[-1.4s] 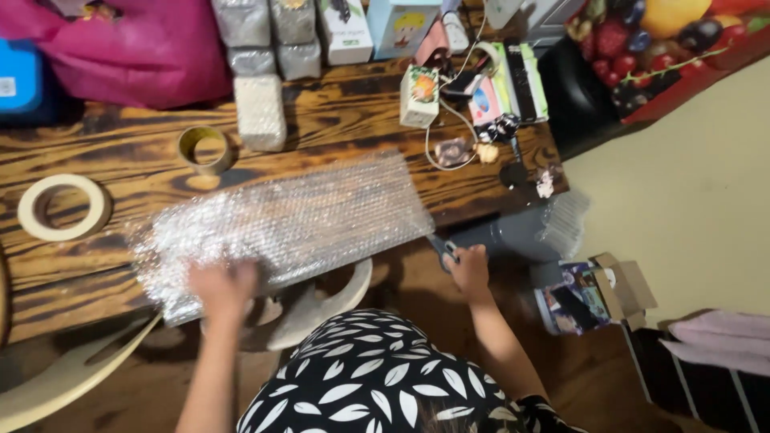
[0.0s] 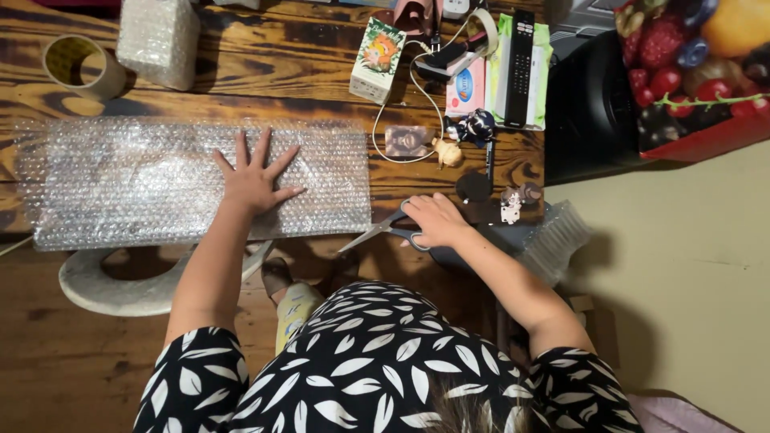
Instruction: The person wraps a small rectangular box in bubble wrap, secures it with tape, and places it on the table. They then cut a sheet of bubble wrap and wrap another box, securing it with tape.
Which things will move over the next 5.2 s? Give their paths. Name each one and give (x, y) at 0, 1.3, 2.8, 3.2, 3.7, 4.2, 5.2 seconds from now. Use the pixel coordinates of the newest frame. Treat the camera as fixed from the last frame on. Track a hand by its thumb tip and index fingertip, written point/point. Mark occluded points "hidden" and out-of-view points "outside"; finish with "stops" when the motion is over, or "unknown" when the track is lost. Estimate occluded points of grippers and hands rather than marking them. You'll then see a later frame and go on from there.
grey-handled scissors: (387, 225) (385, 230) (367, 230) (385, 233) (380, 230) (351, 231) (361, 232)
bubble wrap sheet: (199, 183) (197, 178) (225, 175) (227, 176) (229, 175) (226, 174) (231, 182)
left hand: (304, 191)/(296, 146) (301, 188)/(294, 143) (332, 185)/(324, 141) stops
right hand: (406, 245)/(408, 213) (387, 239)/(399, 223) (379, 244)/(392, 220) (391, 242)/(403, 230) (386, 246)/(399, 224) (362, 243)/(369, 217) (368, 247)/(380, 231)

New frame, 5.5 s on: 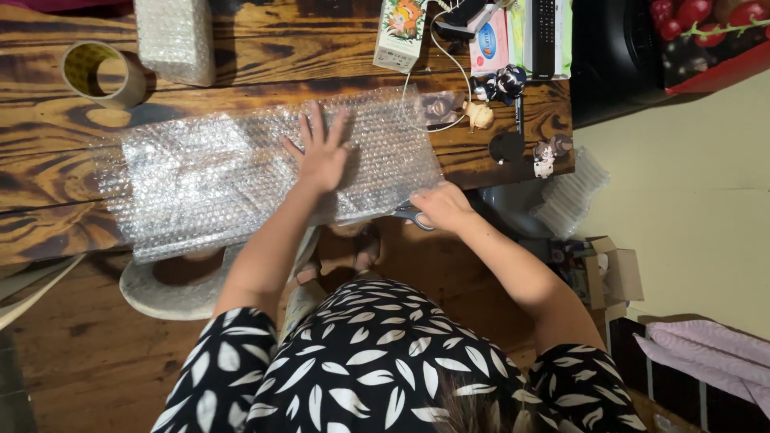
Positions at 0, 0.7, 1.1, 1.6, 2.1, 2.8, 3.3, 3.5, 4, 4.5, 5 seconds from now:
grey-handled scissors: (402, 212) (382, 212) (398, 210) (370, 218) (361, 222) (359, 221) (329, 222) (308, 223) (297, 224) (309, 223) (295, 228)
bubble wrap sheet: (272, 171) (276, 169) (273, 172) (270, 171) (268, 169) (261, 169) (251, 166) stops
left hand: (350, 145)/(344, 108) (321, 196)/(322, 146) (318, 197)/(319, 146) (316, 197)/(317, 146) (315, 195)/(316, 145) (300, 155)/(292, 117) (245, 198)/(244, 151) (245, 197)/(244, 151) (240, 201)/(238, 153) (241, 196)/(242, 147) (243, 195)/(243, 146)
right hand: (411, 222)/(420, 206) (394, 223)/(401, 189) (406, 221)/(417, 202) (381, 228)/(389, 203) (371, 232)/(380, 208) (367, 232)/(377, 214) (351, 232)/(354, 210) (332, 231)/(334, 207) (315, 244)/(327, 217) (319, 238)/(321, 216) (298, 246)/(315, 222)

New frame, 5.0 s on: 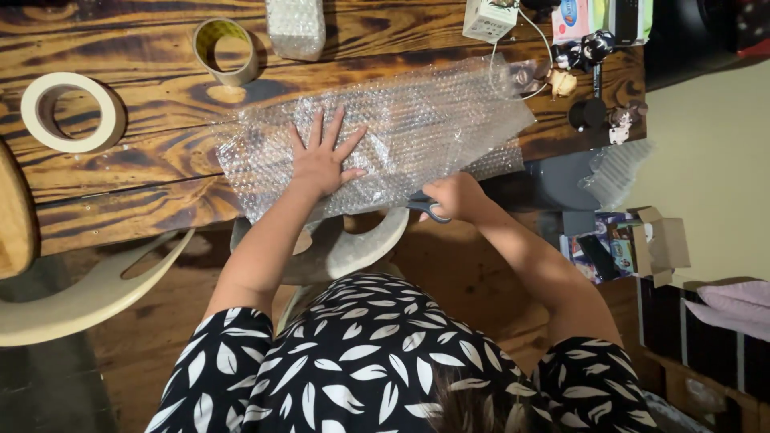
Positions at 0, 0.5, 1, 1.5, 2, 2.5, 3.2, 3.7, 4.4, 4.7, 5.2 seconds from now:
grey-handled scissors: (415, 203) (381, 207) (394, 209) (383, 211) (368, 213) (371, 218) (345, 223) (331, 227) (332, 231) (323, 231) (355, 236)
left hand: (365, 174)/(364, 127) (365, 173)/(364, 127) (351, 141)/(350, 108) (320, 191)/(332, 147) (321, 193)/(333, 148) (322, 193)/(334, 149) (323, 195)/(335, 150) (323, 193)/(335, 147) (323, 190)/(335, 147) (323, 189)/(335, 147) (321, 181)/(335, 148)
right hand: (419, 220)/(433, 197) (398, 223)/(405, 199) (410, 214)/(410, 205) (398, 223)/(404, 203) (374, 227)/(384, 208) (372, 233)/(384, 205) (348, 236)/(360, 218) (340, 237)/(347, 219) (341, 243)/(351, 228) (330, 248)/(344, 228) (367, 253)/(367, 234)

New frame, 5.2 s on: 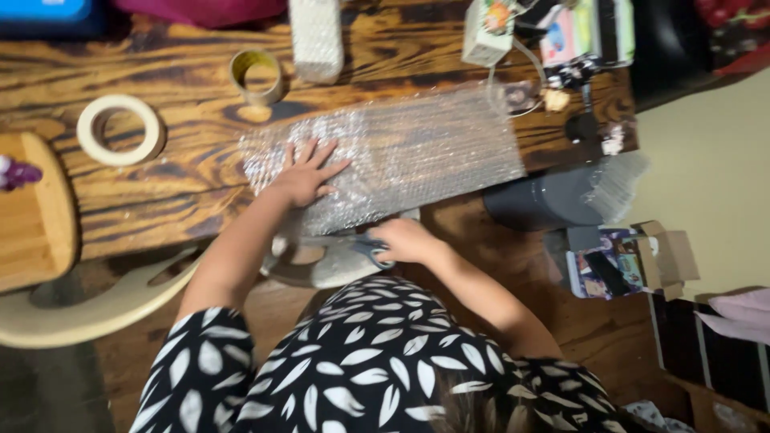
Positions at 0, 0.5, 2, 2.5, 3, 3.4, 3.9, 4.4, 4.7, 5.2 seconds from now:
grey-handled scissors: (366, 245) (508, 140) hidden hidden hidden hidden (409, 99) (409, 99) (409, 99) (416, 82)
bubble wrap sheet: (385, 159) (316, 136) hidden hidden hidden (341, 118) (362, 138) (405, 125) (411, 136) (420, 141)
bubble wrap sheet: hidden (430, 164) outside outside outside hidden hidden hidden hidden hidden
left hand: (334, 194)/(347, 163) (215, 185)/(210, 141) unknown
right hand: (378, 260)/(378, 243) (501, 159)/(513, 150) outside outside (480, 342)/(480, 334) (409, 178)/(431, 162) (399, 193)/(406, 163) (510, 105)/(514, 93) (439, 70)/(426, 60) (424, 78)/(420, 64)

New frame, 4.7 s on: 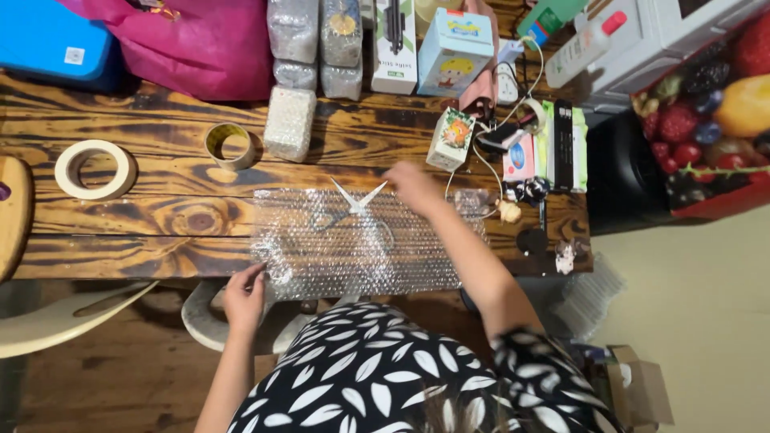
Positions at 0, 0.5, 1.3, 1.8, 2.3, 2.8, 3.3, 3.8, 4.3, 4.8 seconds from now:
grey-handled scissors: (357, 210) (365, 201) (381, 126) stops
bubble wrap sheet: (365, 243) (376, 248) (368, 249) (385, 215) (378, 215) (378, 216) (397, 214) (378, 216) (392, 217) (366, 200)
small white box with orange and green print: (451, 138) (451, 138) (443, 144) (303, 224) (294, 232) (302, 231) (320, 224) (291, 222) (319, 230) (323, 241)
left hand: (260, 277)/(260, 265) (255, 291)/(256, 280) (283, 278)/(299, 245) (281, 291)/(300, 246) (262, 260)/(285, 247) (271, 249)/(282, 241) (300, 224)/(299, 219) (282, 258)/(278, 254) (322, 242)/(328, 227) (288, 212)/(290, 199)
right hand: (400, 187)/(388, 177) (385, 192)/(383, 180) (431, 153)/(460, 122) (318, 253)/(328, 215) (301, 263)/(313, 223) (311, 261)/(329, 222) (338, 241)/(364, 224) (294, 250)/(320, 224) (347, 231)/(358, 227) (343, 252)/(349, 235)

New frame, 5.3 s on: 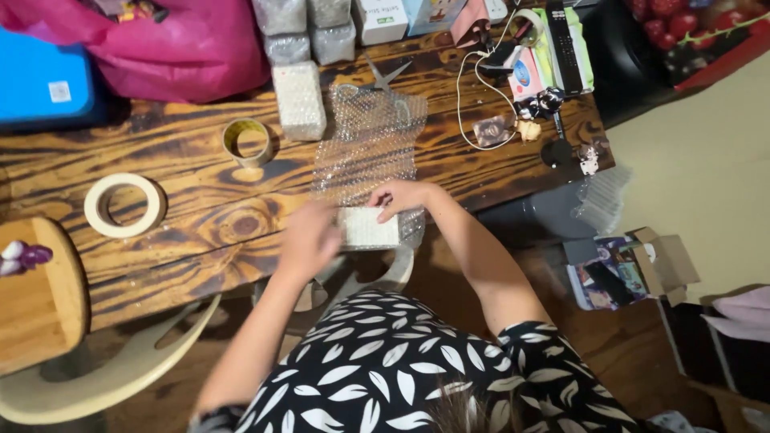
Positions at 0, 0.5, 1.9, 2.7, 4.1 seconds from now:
bubble wrap sheet: (369, 166) (381, 179) (421, 156) (420, 155) (403, 146)
small white box with orange and green print: (367, 227) (389, 246) (435, 216) (428, 209) (413, 182)
left hand: (338, 235)/(333, 213) (384, 269)/(400, 215) (429, 240)/(431, 187) (426, 209)/(421, 186) (417, 189)/(404, 157)
right hand: (383, 220)/(372, 207) (396, 195)/(387, 173) (440, 241)/(442, 201) (444, 232)/(433, 187) (421, 166)/(420, 162)

